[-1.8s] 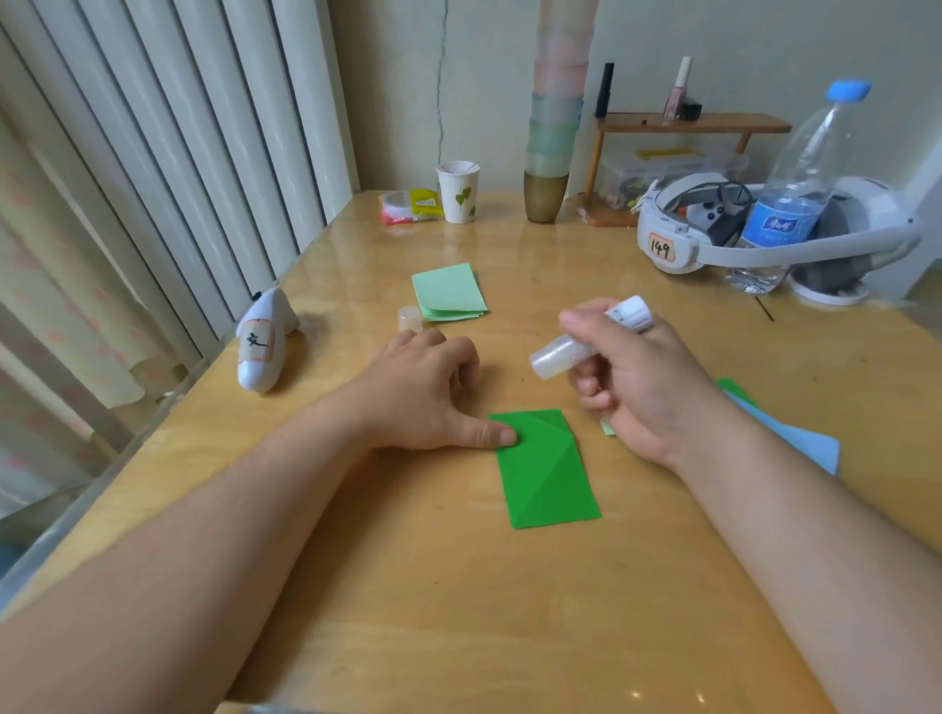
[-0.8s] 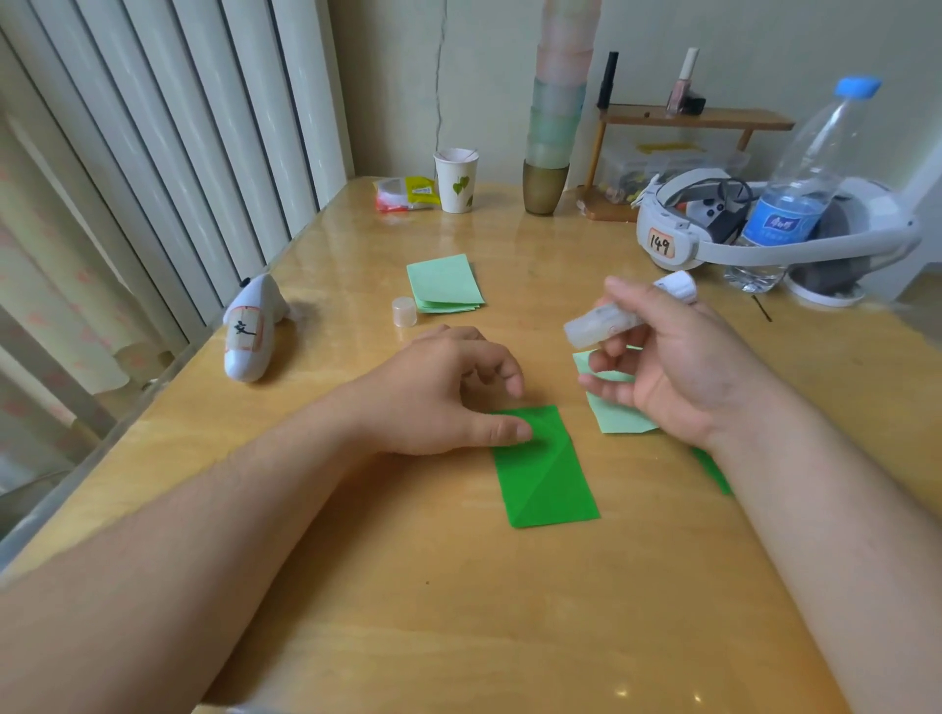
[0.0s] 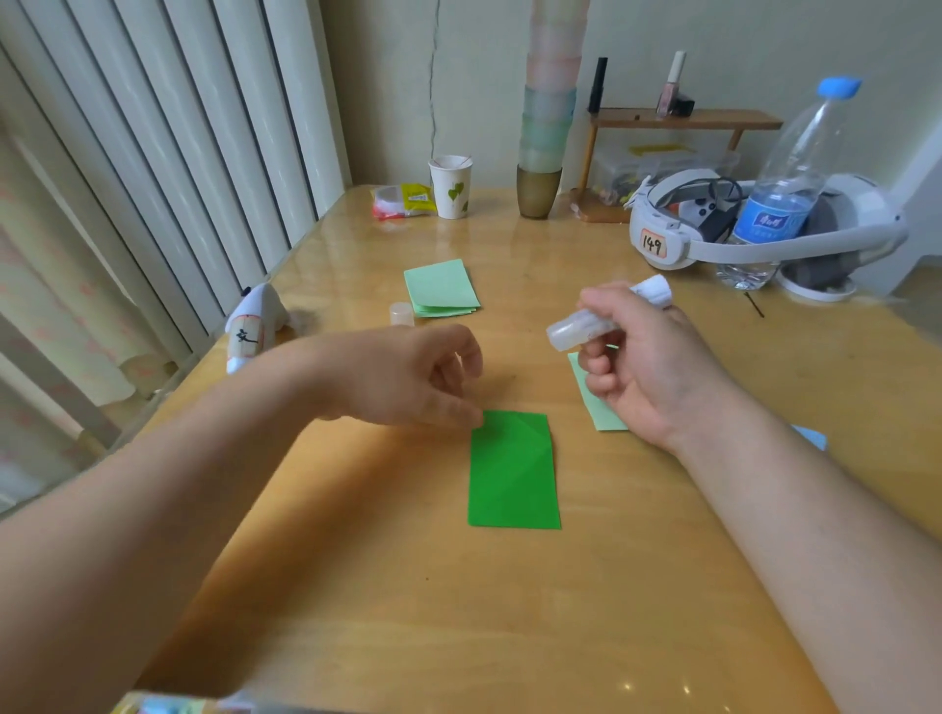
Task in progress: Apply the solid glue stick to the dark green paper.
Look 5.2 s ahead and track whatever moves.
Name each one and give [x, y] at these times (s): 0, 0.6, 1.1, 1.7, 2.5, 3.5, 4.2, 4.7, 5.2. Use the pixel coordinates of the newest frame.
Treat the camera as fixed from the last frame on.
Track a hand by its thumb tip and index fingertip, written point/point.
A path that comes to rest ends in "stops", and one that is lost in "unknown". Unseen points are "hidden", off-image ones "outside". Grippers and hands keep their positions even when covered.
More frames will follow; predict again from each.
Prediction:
white glue stick: [609, 314] [516, 372] [513, 373] [520, 379] [583, 352] [550, 385] [580, 354] [511, 387] [554, 391]
left hand: [479, 421]/[476, 386] [494, 448]/[460, 382] [485, 452]/[455, 385] [489, 451]/[456, 387] [491, 450]/[458, 385] [487, 448]/[463, 389] stops
right hand: [578, 297]/[592, 313] [477, 368]/[504, 376] [475, 371]/[504, 377] [484, 385]/[514, 386] [545, 347]/[573, 360] [513, 393]/[541, 394] [542, 352]/[567, 363] [474, 392]/[503, 395] [519, 404]/[545, 401]

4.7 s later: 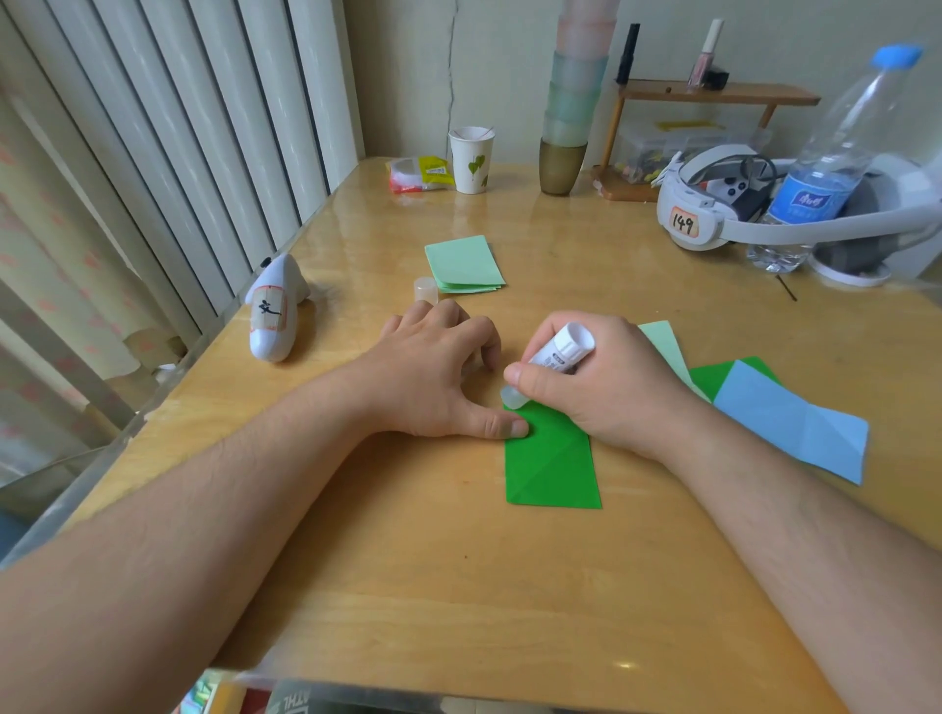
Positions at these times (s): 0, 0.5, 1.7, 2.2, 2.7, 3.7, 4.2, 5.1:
white glue stick: [548, 365] [592, 370] [577, 363] [535, 367] [590, 375] [555, 367] [599, 372] [597, 367]
right hand: [508, 369]/[538, 373] [554, 382]/[582, 380] [545, 370]/[575, 369] [496, 376]/[526, 375] [552, 393]/[572, 388] [518, 377]/[542, 379] [563, 388]/[578, 383] [561, 382]/[578, 378]

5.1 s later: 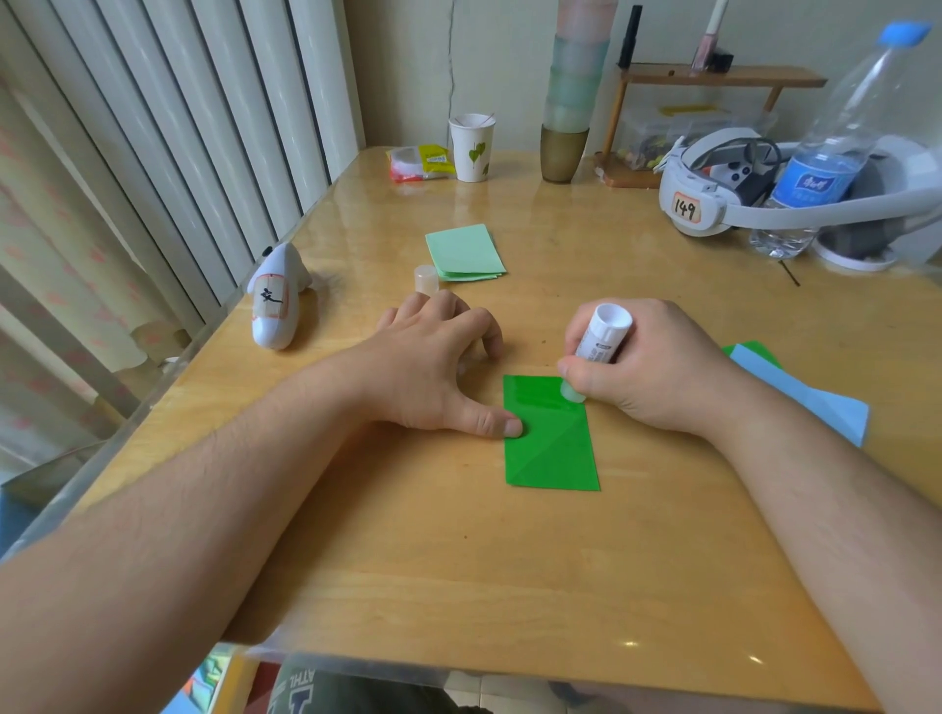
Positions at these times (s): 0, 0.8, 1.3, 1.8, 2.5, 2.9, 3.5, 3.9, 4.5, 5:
white glue stick: [596, 352] [553, 353] [559, 366] [602, 364] [541, 367] [580, 377] [621, 354] [554, 372] [553, 384] [596, 384]
left hand: [521, 428]/[500, 358] [519, 432]/[501, 357] [520, 437]/[502, 358] [518, 444]/[511, 367] [520, 451]/[508, 367] [521, 452]/[508, 371] [523, 453]/[512, 371] [520, 459]/[503, 365] stops
right hand: [560, 367]/[577, 363] [511, 360]/[537, 364] [524, 384]/[542, 378] [569, 375]/[579, 372] [503, 380]/[528, 380] [539, 394]/[560, 390] [581, 360]/[603, 363] [520, 380]/[541, 384] [514, 403]/[539, 399] [557, 391]/[592, 398]

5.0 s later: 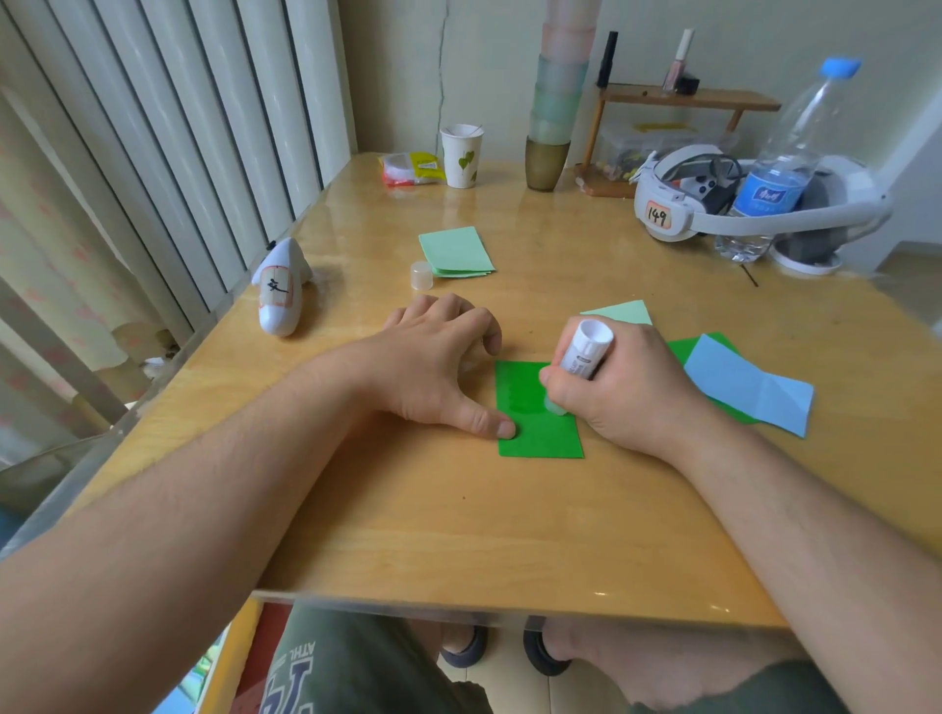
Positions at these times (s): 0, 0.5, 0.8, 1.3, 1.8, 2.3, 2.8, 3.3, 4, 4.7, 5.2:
white glue stick: [578, 365] [611, 338] [582, 347] [539, 372] [588, 372] [591, 365] [616, 336] [530, 376] [591, 376] [544, 377] [569, 385]
left hand: [511, 433]/[496, 357] [510, 431]/[497, 357] [499, 376]/[482, 334] [504, 385]/[487, 333] [506, 393]/[490, 338] stops
right hand: [544, 372]/[575, 378] [579, 332]/[594, 342] [548, 346]/[562, 354] [503, 384]/[529, 383] [554, 385]/[571, 380] [558, 376]/[579, 375] [581, 332]/[596, 345] [492, 390]/[519, 388] [551, 386]/[575, 383] [506, 386]/[530, 386] [534, 398]/[558, 393]

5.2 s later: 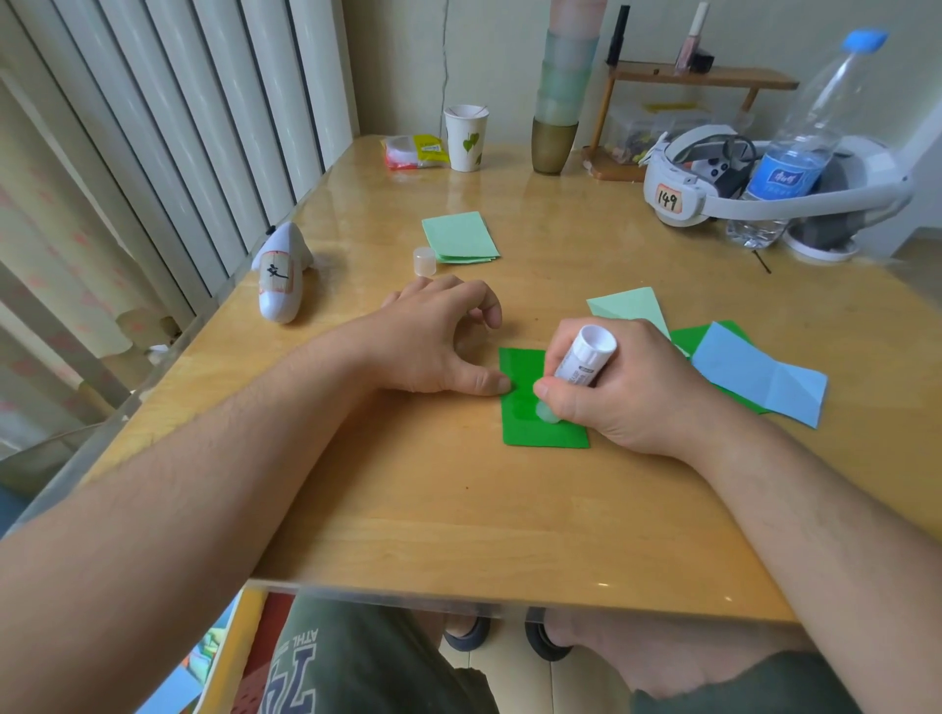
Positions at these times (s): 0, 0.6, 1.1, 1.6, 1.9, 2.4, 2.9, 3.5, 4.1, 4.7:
white glue stick: [575, 374] [613, 361] [600, 373] [598, 360] [596, 376] [600, 339] [565, 372] [555, 383] [613, 366] [565, 374]
right hand: [539, 387]/[564, 382] [575, 368]/[597, 367] [566, 385]/[584, 379] [568, 373]/[572, 361] [567, 393]/[579, 383] [565, 341]/[575, 348] [533, 375]/[542, 381] [526, 394]/[540, 388] [588, 369]/[595, 376] [524, 365]/[547, 377]

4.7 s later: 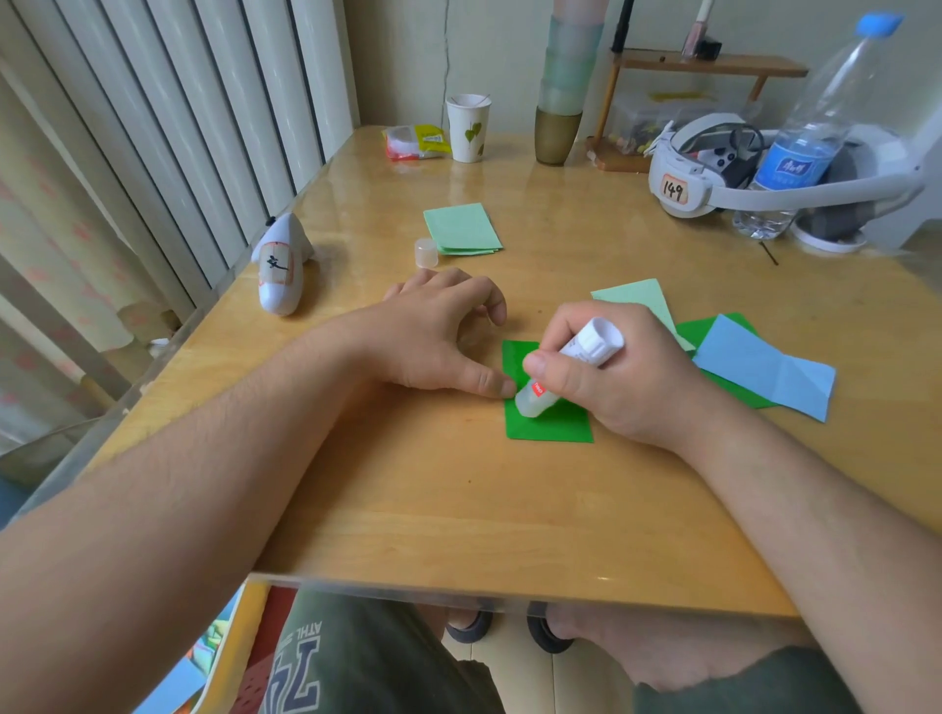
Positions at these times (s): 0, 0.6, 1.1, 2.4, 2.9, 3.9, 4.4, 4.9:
white glue stick: [570, 367] [581, 379] [625, 363] [609, 379] [602, 364] [610, 384] [614, 368] [574, 388]
right hand: [528, 357]/[551, 370] [544, 380]/[579, 383] [584, 356]/[626, 367] [567, 382]/[598, 384] [560, 355]/[592, 369] [571, 385]/[602, 385] [573, 361]/[608, 374] [532, 394]/[559, 393]

